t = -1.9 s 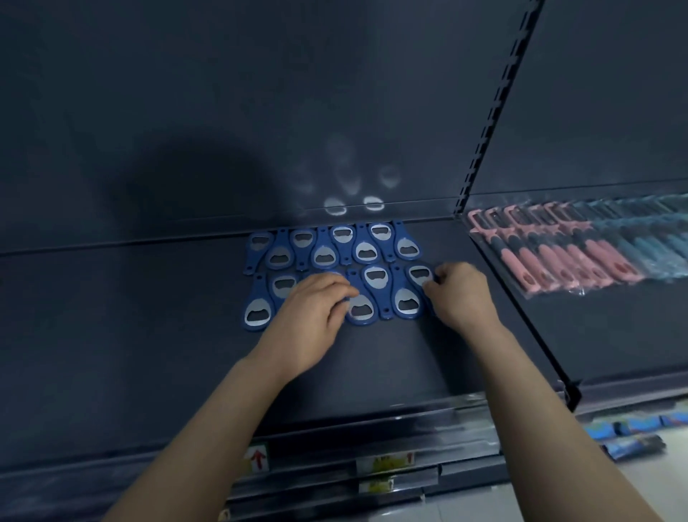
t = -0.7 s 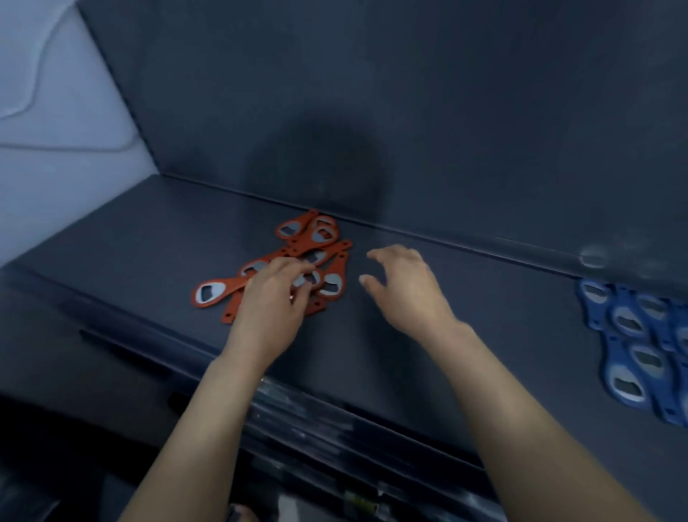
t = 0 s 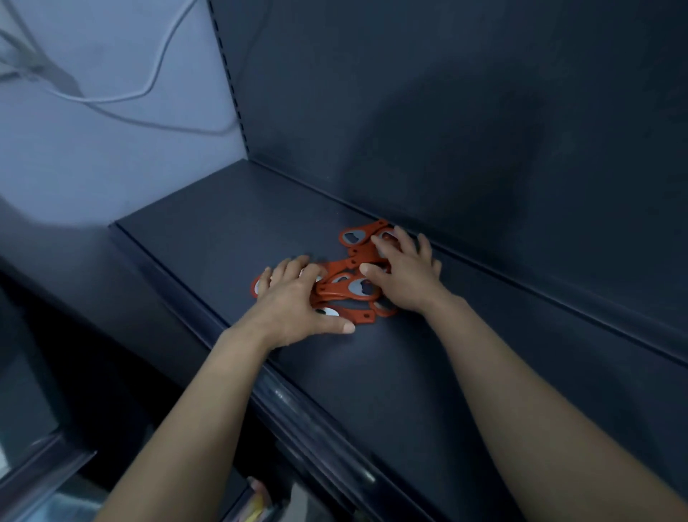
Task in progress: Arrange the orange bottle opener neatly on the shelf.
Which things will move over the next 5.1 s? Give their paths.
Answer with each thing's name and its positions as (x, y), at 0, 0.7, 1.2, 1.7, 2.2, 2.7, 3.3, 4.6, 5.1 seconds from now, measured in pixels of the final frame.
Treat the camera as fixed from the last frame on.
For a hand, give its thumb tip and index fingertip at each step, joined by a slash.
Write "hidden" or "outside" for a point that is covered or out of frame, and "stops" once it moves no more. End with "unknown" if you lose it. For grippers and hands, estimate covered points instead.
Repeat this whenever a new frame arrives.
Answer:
orange bottle opener: hidden hidden (468, 316) (522, 353) (657, 405) outside outside (667, 409) outside
orange bottle opener: hidden hidden hidden (511, 375) (602, 389) (624, 389) (621, 398) (602, 389) (635, 411)
orange bottle opener: hidden (373, 269) (386, 264) (452, 278) (587, 336) (616, 338) (612, 347) (594, 342) (627, 360)
orange bottle opener: hidden (406, 323) (398, 343) stops
orange bottle opener: (262, 285) (294, 271) stops
orange bottle opener: (275, 294) (273, 280) (277, 282) (277, 282) (277, 282) hidden hidden hidden hidden
left hand: (352, 327)/(331, 264) (360, 284)/(373, 247) (371, 275)/(374, 256) (451, 286)/(449, 289) (612, 380)/(588, 364) (619, 377)/(608, 366) (616, 385)/(606, 375) (596, 375)/(587, 371) (631, 396)/(622, 389)
right hand: (360, 265)/(373, 234) (398, 287)/(422, 259) (440, 311)/(474, 312) (504, 315)/(511, 331) (628, 344)/(622, 347) outside outside (652, 418)/(673, 434) (687, 412)/outside

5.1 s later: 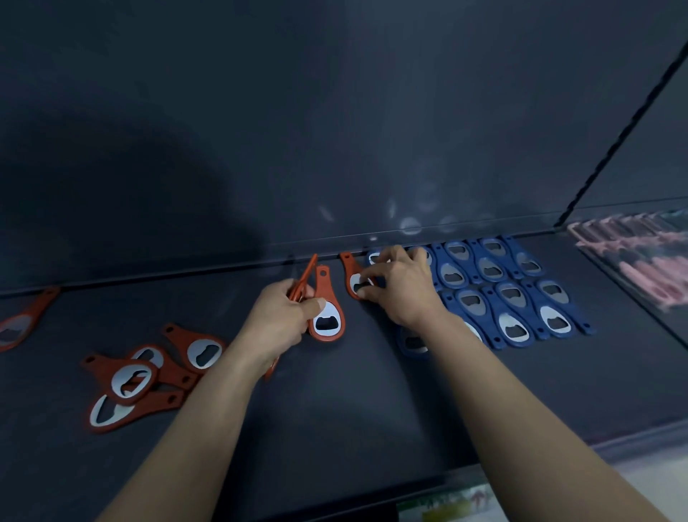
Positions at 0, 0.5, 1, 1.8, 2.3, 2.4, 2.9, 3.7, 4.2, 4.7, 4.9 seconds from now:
orange bottle opener: (326, 309) (353, 317) (364, 339) (360, 344) (373, 326) (372, 324) (379, 318) (382, 328) stops
orange bottle opener: (304, 279) (331, 285) (343, 302) (335, 295) (317, 291) (312, 289) (323, 291) (324, 303) (349, 264) (334, 292) (329, 302)
left hand: (321, 300)/(312, 301) (351, 313)/(342, 307) (365, 338)/(353, 327) (358, 319)/(339, 299) (336, 312)/(319, 306) (330, 311)/(313, 304) (337, 317)/(329, 307) (334, 331)/(323, 298) (305, 318)/(289, 272) (308, 301)/(301, 281) (316, 293)/(310, 299)
right hand: (355, 285)/(359, 275) (408, 264)/(399, 255) (392, 296)/(367, 284) (385, 339)/(387, 325) (362, 353)/(401, 361) (363, 354)/(386, 345) (374, 333)/(384, 321) (352, 273)/(357, 280) (374, 266)/(381, 262) (365, 268)/(355, 271) (355, 268)/(343, 270)

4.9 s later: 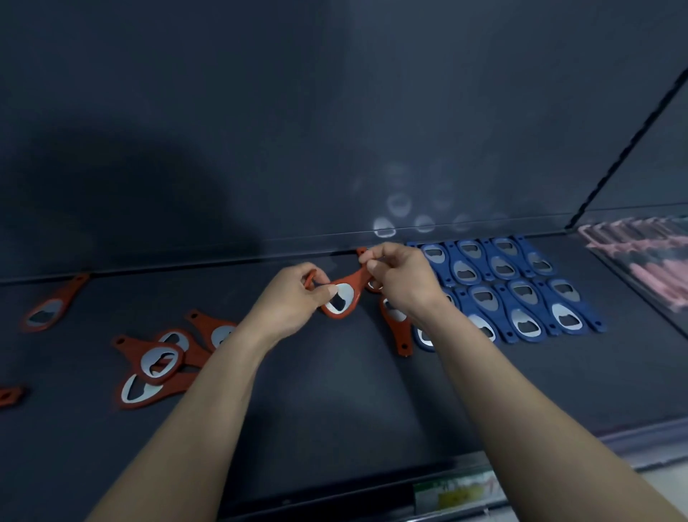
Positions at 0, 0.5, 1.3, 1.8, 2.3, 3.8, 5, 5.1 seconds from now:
orange bottle opener: (346, 294) (344, 264) (348, 289) (349, 274) stops
orange bottle opener: hidden hidden hidden hidden (339, 316) (370, 340) (375, 335) (375, 335)
orange bottle opener: hidden hidden hidden hidden (298, 352) hidden (307, 315) (307, 309)
left hand: (334, 285)/(328, 290) (327, 268)/(324, 274) (359, 298)/(346, 268) (352, 274)/(343, 243) (344, 323)/(345, 279) (375, 348)/(367, 307) (313, 294)/(308, 279) (313, 288)/(306, 275)
right hand: (372, 262)/(361, 263) (391, 249)/(383, 243) (403, 257)/(392, 253) (415, 261)/(405, 256) (393, 265)/(385, 260) (398, 312)/(395, 295) (400, 289)/(391, 278) (398, 288)/(388, 279)

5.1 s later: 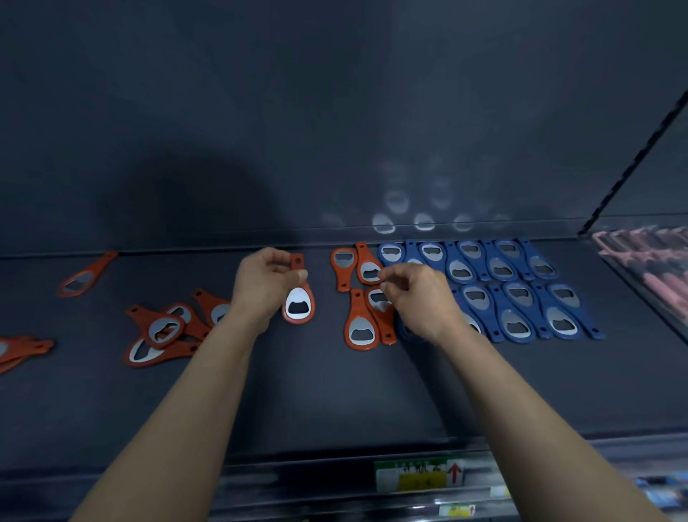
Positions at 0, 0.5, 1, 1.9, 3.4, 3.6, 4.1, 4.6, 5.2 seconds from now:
orange bottle opener: (361, 323) (361, 323) (361, 323) (361, 323) (361, 323) (361, 323) (362, 322) (347, 326) (347, 326)
orange bottle opener: (298, 294) (297, 264) (324, 270) (307, 274) (328, 267) stops
left hand: (305, 275)/(299, 262) (287, 270)/(279, 259) (320, 261)/(318, 271) (307, 281)/(313, 262) (325, 279)/(330, 273) (326, 275)/(331, 267) (366, 324)/(368, 297) (309, 300)/(312, 281) (197, 336)/(153, 298)
right hand: (386, 280)/(379, 271) (383, 273)/(376, 265) (377, 271)/(370, 265) (345, 267)/(351, 246) (381, 264)/(377, 243) (383, 262)/(382, 241) (378, 298)/(387, 287) (345, 285)/(349, 272) (200, 322)/(215, 294)

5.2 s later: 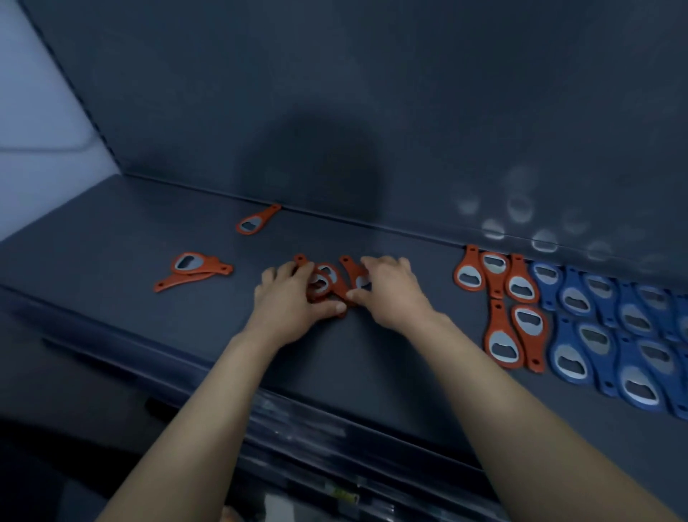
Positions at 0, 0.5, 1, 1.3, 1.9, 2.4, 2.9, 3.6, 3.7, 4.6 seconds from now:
orange bottle opener: (357, 276) (384, 293) (467, 309) (482, 312) (471, 297) (461, 324) (469, 316) (471, 317) (470, 316) (471, 310)
orange bottle opener: (314, 280) (337, 276) (374, 269) (393, 271) (407, 299) (416, 299) (421, 303) (423, 292) (423, 285) (430, 257)
orange bottle opener: (333, 280) (354, 287) (380, 292) (379, 284) (379, 268) (378, 270) (378, 270) (378, 270) (378, 270) hidden
left hand: (342, 300)/(310, 254) (350, 294)/(352, 256) (371, 284)/(383, 259) (393, 287)/(402, 258) (415, 315)/(415, 289) (425, 318)/(421, 289) (430, 323)/(428, 292) (434, 312)/(419, 288) (435, 304)/(419, 281) (420, 266)/(423, 259)
right hand: (347, 288)/(361, 266) (374, 275)/(378, 282) (472, 281)/(470, 267) (507, 291)/(518, 281) (475, 290)/(476, 282) (471, 348)/(454, 337) (463, 329)/(466, 315) (484, 305)/(472, 296) (486, 303)/(473, 296) (473, 285)/(468, 280)

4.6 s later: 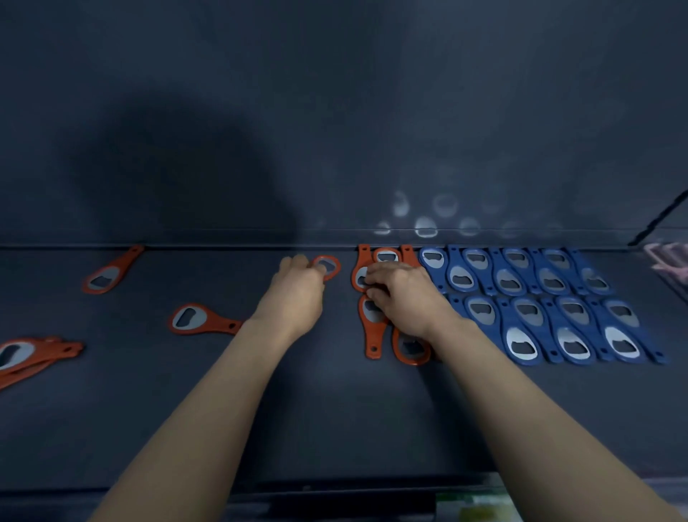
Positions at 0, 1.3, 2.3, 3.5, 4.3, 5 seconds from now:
orange bottle opener: (323, 269) (340, 266) stops
orange bottle opener: hidden (256, 346) (300, 402) stops
orange bottle opener: (199, 320) (202, 320) (298, 334) (278, 340) (351, 333) (353, 332)
orange bottle opener: (111, 272) (112, 268) (262, 299) (239, 295) (269, 308) (300, 291)
left hand: (316, 280)/(319, 270) (139, 285)/(109, 265) (258, 309)/(257, 301) (222, 299)/(227, 298) (244, 310)/(260, 302) (291, 287)/(297, 288)
right hand: (370, 287)/(366, 282) (219, 327)/(238, 281) (317, 360)/(336, 359) (282, 336)/(291, 338) (355, 331)/(345, 326) (366, 304)/(356, 296)

